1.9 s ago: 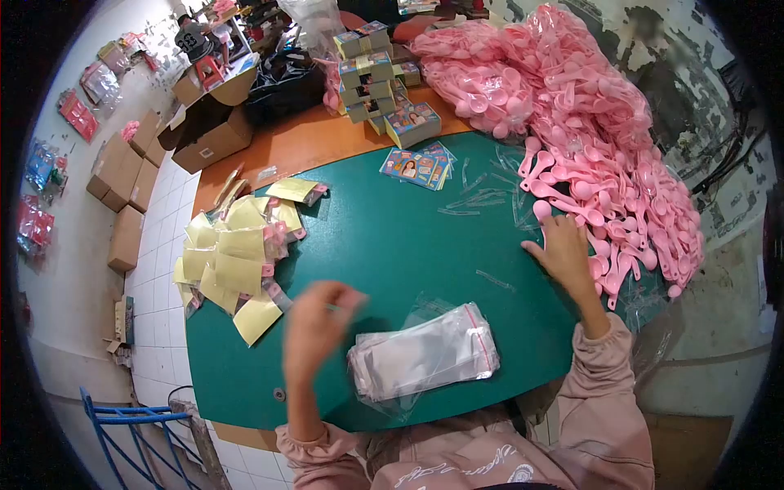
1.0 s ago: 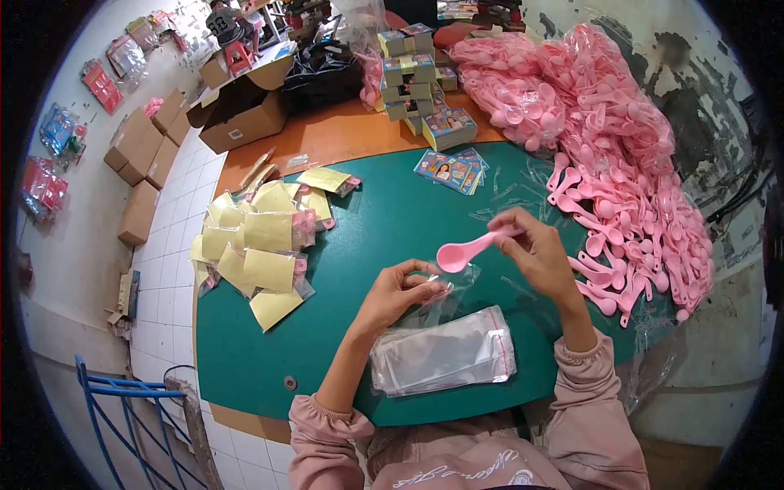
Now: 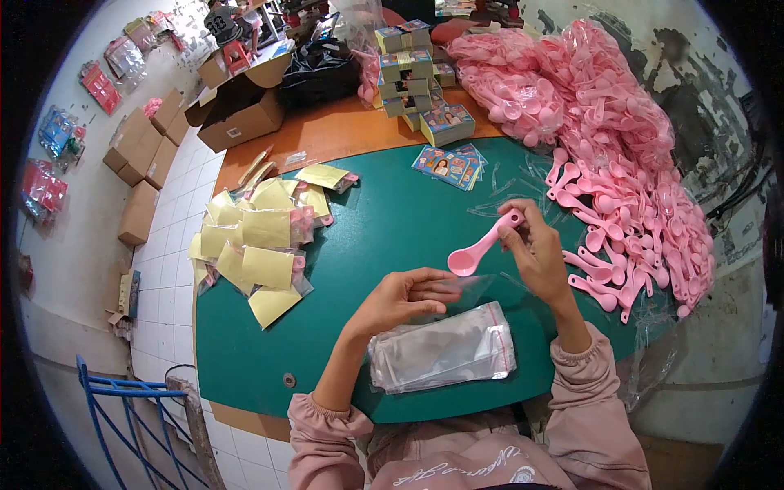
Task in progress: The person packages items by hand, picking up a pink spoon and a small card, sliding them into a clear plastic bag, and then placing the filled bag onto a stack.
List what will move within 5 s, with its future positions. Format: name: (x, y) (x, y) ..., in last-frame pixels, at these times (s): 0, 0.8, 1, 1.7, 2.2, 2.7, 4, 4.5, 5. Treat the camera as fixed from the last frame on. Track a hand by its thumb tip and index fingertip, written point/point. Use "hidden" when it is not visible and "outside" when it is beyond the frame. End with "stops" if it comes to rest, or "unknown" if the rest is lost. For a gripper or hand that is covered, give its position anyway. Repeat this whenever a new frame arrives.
pink plastic spoon: (483, 246) (475, 250) (473, 254) (465, 268) (444, 277) (389, 279) (420, 277) (415, 285) (436, 302)
clear plastic bag: (451, 294) (438, 296) (444, 295) (437, 291) (447, 270) (406, 254) (429, 264) (436, 272) (451, 285)
picture card with yellow back: hidden hidden hidden hidden hidden hidden (482, 228) (479, 219) (465, 274)
left hand: (447, 308)/(454, 276) (446, 303)/(448, 280) (445, 301)/(446, 276) (446, 298)/(453, 271) (442, 256)/(459, 265) (383, 234)/(415, 242) (433, 239)/(440, 255) (427, 245)/(442, 251) (451, 274)/(456, 244)

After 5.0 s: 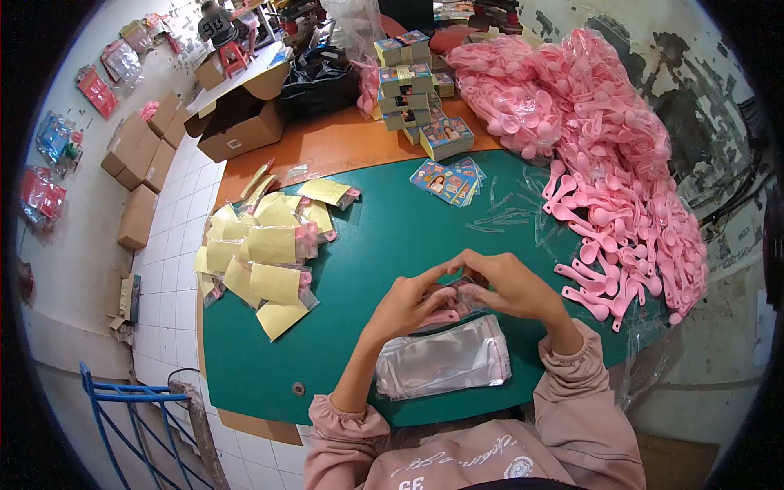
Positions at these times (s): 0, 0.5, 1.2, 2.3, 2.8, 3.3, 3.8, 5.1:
pink plastic spoon: (436, 317) (447, 299) hidden (443, 309) (445, 290) (445, 301) (445, 301) (312, 273)
clear plastic bag: (451, 304) (453, 289) (430, 269) (430, 284) (429, 274) (428, 279) (424, 277) (283, 281)
picture card with yellow back: (463, 294) (443, 284) (428, 261) (429, 274) (427, 263) (426, 272) (423, 272) (279, 280)
left hand: (450, 292)/(455, 263) (423, 308)/(426, 266) (432, 315)/(409, 283) (420, 319)/(429, 304) (409, 305)/(424, 300) (421, 314)/(416, 308) (417, 302)/(407, 299) (454, 326)/(451, 319)
right hand: (468, 290)/(452, 273) (478, 281)/(482, 273) (456, 329)/(450, 309) (568, 277)/(569, 268) (455, 310)/(456, 286) (451, 309)/(453, 304) (449, 295)/(455, 291) (524, 285)/(510, 267)

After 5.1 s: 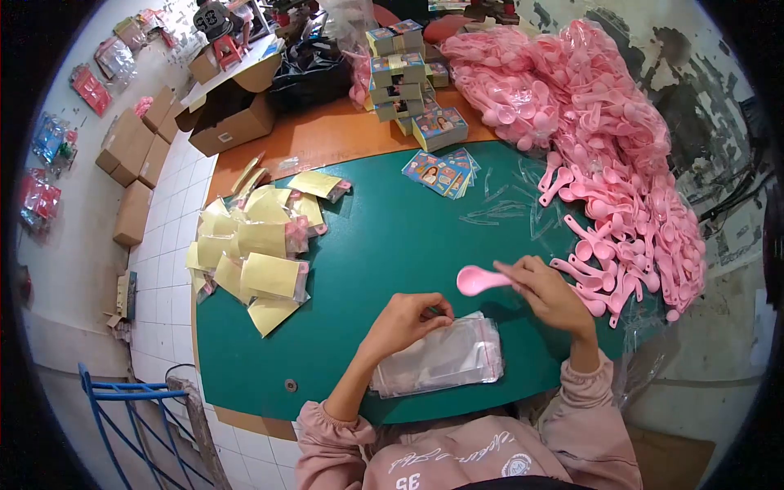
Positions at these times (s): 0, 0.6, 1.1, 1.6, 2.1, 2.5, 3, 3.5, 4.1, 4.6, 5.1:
pink plastic spoon: (485, 281) (482, 264) (451, 301) (421, 297) (399, 306) (406, 304) (407, 311) (414, 326) (436, 300) (431, 306) (396, 266)
clear plastic bag: (439, 343) (434, 310) (435, 314) (426, 291) (415, 275) (428, 276) (422, 300) (432, 307) (441, 292) (440, 295) (426, 268)
picture card with yellow back: hidden hidden hidden hidden (437, 172) (474, 182) (467, 242) (449, 285) (441, 286) (438, 289) (425, 263)
picture card with yellow back: hidden hidden hidden hidden hidden (451, 179) (448, 211) (450, 218) stops
left hand: (446, 322)/(443, 314) (427, 291)/(428, 273) (439, 295)/(445, 276) (427, 271)/(440, 276) (406, 254)/(425, 257) (414, 253)/(434, 257) (426, 257)/(443, 268) (436, 277)/(447, 270) (428, 296)/(430, 268) (419, 294)/(422, 288) (453, 286)/(437, 277)
right hand: (518, 281)/(504, 262) (516, 259)/(512, 249) (473, 278)/(478, 254) (451, 258)/(455, 251) (451, 165)/(455, 157) (499, 171)/(501, 167) (488, 216)/(485, 208) (460, 270)/(463, 260) (472, 274)/(462, 266) (474, 292)/(459, 282) (449, 275)/(444, 267)

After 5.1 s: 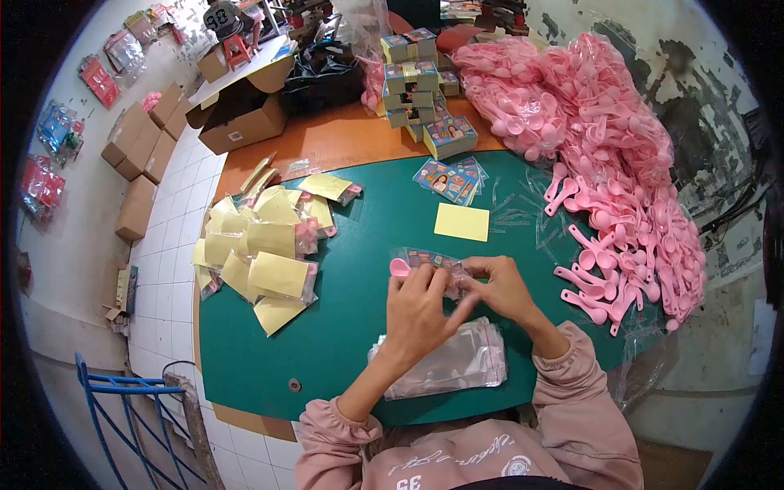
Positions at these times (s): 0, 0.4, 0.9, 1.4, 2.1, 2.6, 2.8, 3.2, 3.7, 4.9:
pink plastic spoon: (407, 269) (451, 294) (468, 260) (441, 288) (445, 288) (448, 288) (449, 288) (450, 284) (458, 295) (453, 297)
clear plastic bag: (436, 272) (461, 289) (457, 251) (432, 268) (431, 268) (434, 270) (437, 271) (439, 272) (443, 275) (438, 269)
picture card with yellow back: (435, 267) (454, 278) (443, 233) (432, 255) (430, 258) (433, 260) (434, 259) (437, 253) (440, 265) (437, 265)
left hand: (461, 291)/(447, 281) (452, 300)/(443, 276) (391, 264)/(395, 254) (417, 298)/(408, 266) (413, 298)/(405, 265) (428, 309)/(418, 265) (425, 309)/(416, 266) (431, 303)/(434, 276) (431, 312)/(428, 296) (424, 297)/(420, 272)
right hand: (457, 280)/(452, 272) (455, 282)/(459, 279) (466, 266)/(460, 250) (450, 274)/(444, 248) (432, 334)/(431, 316) (436, 335)/(439, 325) (499, 324)/(500, 310) (509, 295)/(515, 260) (466, 303)/(467, 293) (471, 282)/(464, 266)

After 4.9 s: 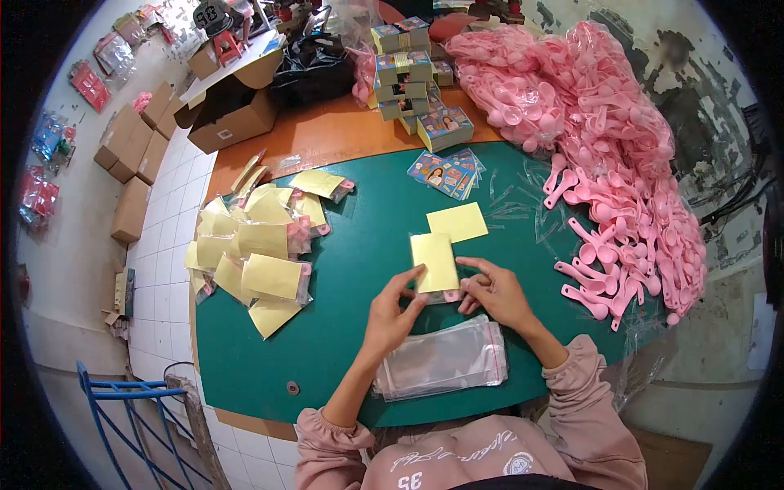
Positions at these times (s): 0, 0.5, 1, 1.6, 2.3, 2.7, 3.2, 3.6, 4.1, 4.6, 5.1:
clear plastic bag: (435, 267) (303, 257) stops
picture card with yellow back: (434, 262) (302, 255) stops
picture card with yellow back: (457, 222) (457, 222) (457, 222) (457, 222) (457, 222) (457, 222) (452, 226) (458, 225) (468, 240) (461, 271) (448, 268)
pink plastic spoon: (561, 187) (562, 197) (571, 207) (522, 304) (490, 321) (472, 360) (392, 322) (401, 296) (421, 297) (429, 312) (440, 289)
clear plastic bag: hidden hidden (447, 355) (465, 340) (471, 328) (476, 339) (379, 282) (402, 266) (434, 268) (451, 289) (455, 275)
left hand: (421, 296)/(416, 270) (410, 275)/(400, 251) (463, 336)/(462, 324) (464, 335)/(458, 325) (467, 318)/(467, 305) (483, 314)/(492, 321) (376, 259)/(399, 278) (388, 243)/(405, 247) (425, 245)/(439, 251) (448, 270)/(454, 256) (407, 282)/(405, 252)
right hand: (469, 280)/(461, 262) (559, 207)/(551, 197) (577, 208)/(580, 203) (559, 284)/(557, 268) (520, 303)/(518, 287) (511, 322)/(515, 315) (473, 244)/(465, 215) (475, 230)/(466, 213) (498, 218)/(493, 205) (475, 270)/(470, 252) (478, 275)/(476, 266)

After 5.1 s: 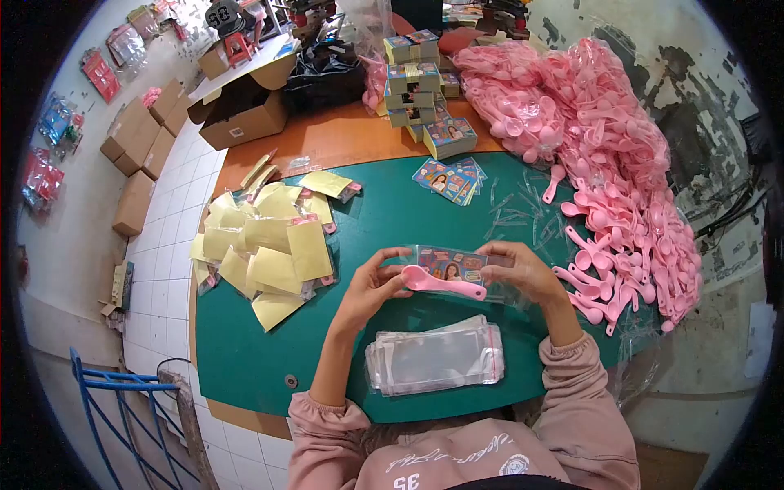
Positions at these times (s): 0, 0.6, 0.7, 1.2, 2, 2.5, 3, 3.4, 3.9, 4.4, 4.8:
picture card with yellow back: (450, 267) (432, 244) (433, 244) (431, 248) (435, 241) (435, 251) (432, 252) (428, 253) (336, 177) stops
pink plastic spoon: (442, 284) (449, 274) (449, 274) (447, 280) (449, 272) (453, 283) (451, 284) (447, 286) (363, 183) stops
clear plastic bag: (456, 274) (435, 258) (434, 257) (433, 258) (436, 257) (436, 258) (433, 259) (430, 260) (341, 180) stops
pink plastic spoon: (554, 183) (554, 183) (554, 183) (554, 183) (554, 183) (554, 183) (554, 183) (554, 183) (550, 195) (588, 206) (568, 265)
left hand: (410, 279)/(409, 251) (427, 290)/(416, 262) (427, 297)/(416, 266) (426, 300)/(417, 269) (422, 286)/(437, 280) (429, 296)/(424, 291) (422, 288)/(416, 286) (413, 289)/(410, 264) (317, 272)/(308, 234) (413, 313)/(407, 293) (461, 339)/(458, 325)
right hand: (478, 274)/(476, 265) (454, 308)/(449, 284) (452, 318)/(448, 297) (439, 314)/(442, 306) (464, 298)/(466, 270) (462, 286)/(462, 286) (460, 280)/(463, 277) (461, 283)/(454, 269) (553, 190)/(549, 186) (591, 190)/(583, 184) (580, 234)/(576, 230)

